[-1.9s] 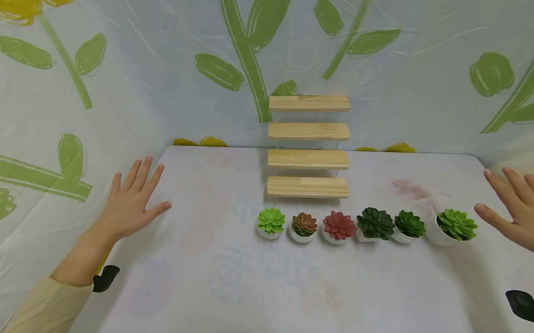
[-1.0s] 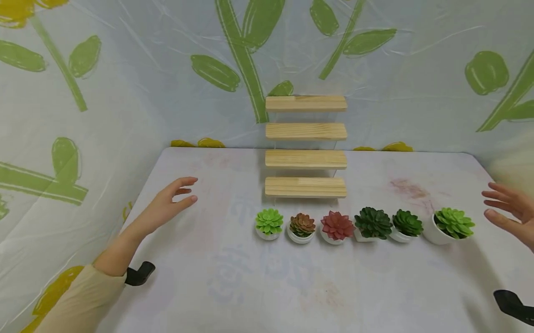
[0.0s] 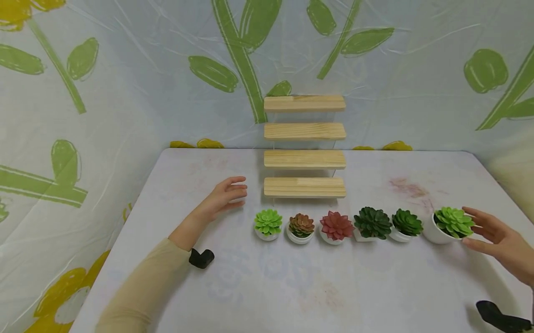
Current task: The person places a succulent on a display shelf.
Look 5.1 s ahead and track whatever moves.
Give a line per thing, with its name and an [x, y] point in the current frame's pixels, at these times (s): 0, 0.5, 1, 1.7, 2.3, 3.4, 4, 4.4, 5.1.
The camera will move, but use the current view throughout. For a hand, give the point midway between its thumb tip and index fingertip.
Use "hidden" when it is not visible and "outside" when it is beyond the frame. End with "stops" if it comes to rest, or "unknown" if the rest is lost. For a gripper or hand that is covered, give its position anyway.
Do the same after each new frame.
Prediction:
light green succulent in tall white pot: [448, 226] [449, 226] [449, 224] [450, 220] [459, 203] [428, 149] [395, 125] [369, 118] [335, 101]
left hand: [253, 185] [268, 187] [274, 185] stops

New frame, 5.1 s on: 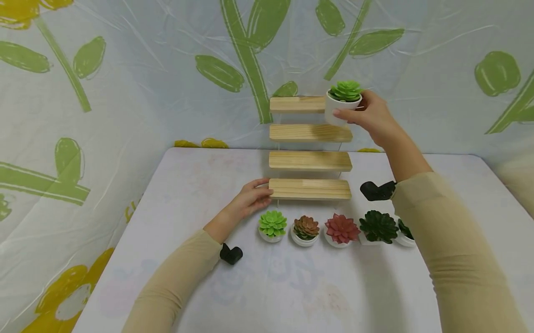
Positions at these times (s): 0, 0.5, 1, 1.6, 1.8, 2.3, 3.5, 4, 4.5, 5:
light green succulent in tall white pot: [343, 103] [325, 94] [316, 91] [315, 87] stops
right hand: [350, 103] [331, 94] [323, 91] [322, 87] [325, 87] [332, 85] [388, 119] [411, 156] [432, 188] [437, 213]

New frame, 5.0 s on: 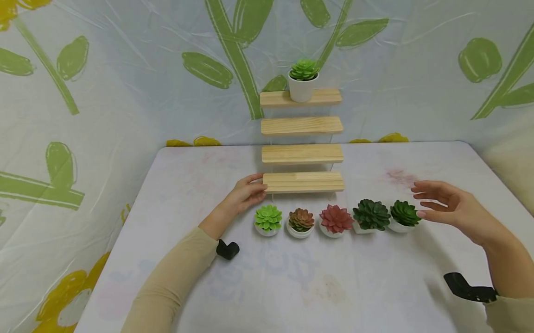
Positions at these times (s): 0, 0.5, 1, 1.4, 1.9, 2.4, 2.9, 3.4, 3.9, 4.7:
green succulent in round ribbed white pot: [402, 216] [402, 216] [402, 216] [403, 216] [403, 216] [405, 209] [407, 187] [397, 168] [378, 150] [345, 129]
right hand: [426, 200] [427, 213] [418, 217] [413, 219] [411, 217] [415, 210] [416, 188] [408, 171] [387, 154] [353, 130]

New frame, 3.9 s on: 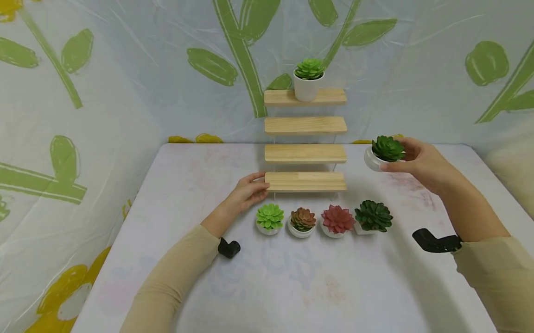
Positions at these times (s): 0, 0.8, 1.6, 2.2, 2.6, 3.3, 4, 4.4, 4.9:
green succulent in round ribbed white pot: [384, 153] [351, 130] [316, 119] [308, 114] stops
right hand: [392, 156] [358, 131] [323, 116] [316, 113] [315, 112] [324, 111] [363, 127] [381, 142] [395, 162]

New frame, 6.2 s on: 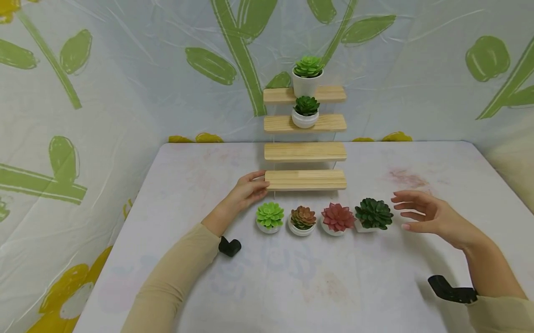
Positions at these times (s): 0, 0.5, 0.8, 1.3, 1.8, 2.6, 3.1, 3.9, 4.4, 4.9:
dark green succulent in square white pot: [373, 216] [373, 216] [373, 215] [373, 215] [372, 215] [373, 200] [370, 185] [343, 160] [324, 148] [303, 144]
right hand: [408, 211] [394, 216] [387, 217] [383, 220] [384, 217] [386, 205] [382, 189] [354, 166] [336, 152] [316, 149]

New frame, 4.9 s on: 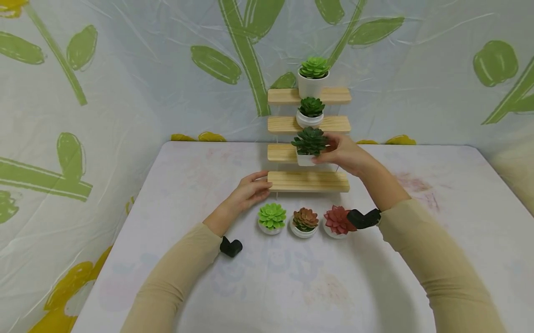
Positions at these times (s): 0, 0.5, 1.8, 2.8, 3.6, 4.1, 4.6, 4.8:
dark green succulent in square white pot: [309, 146] [298, 143] [292, 140] stops
right hand: [320, 150] [310, 147] [309, 142] [316, 149] [346, 173] [367, 196] [371, 212] [366, 217]

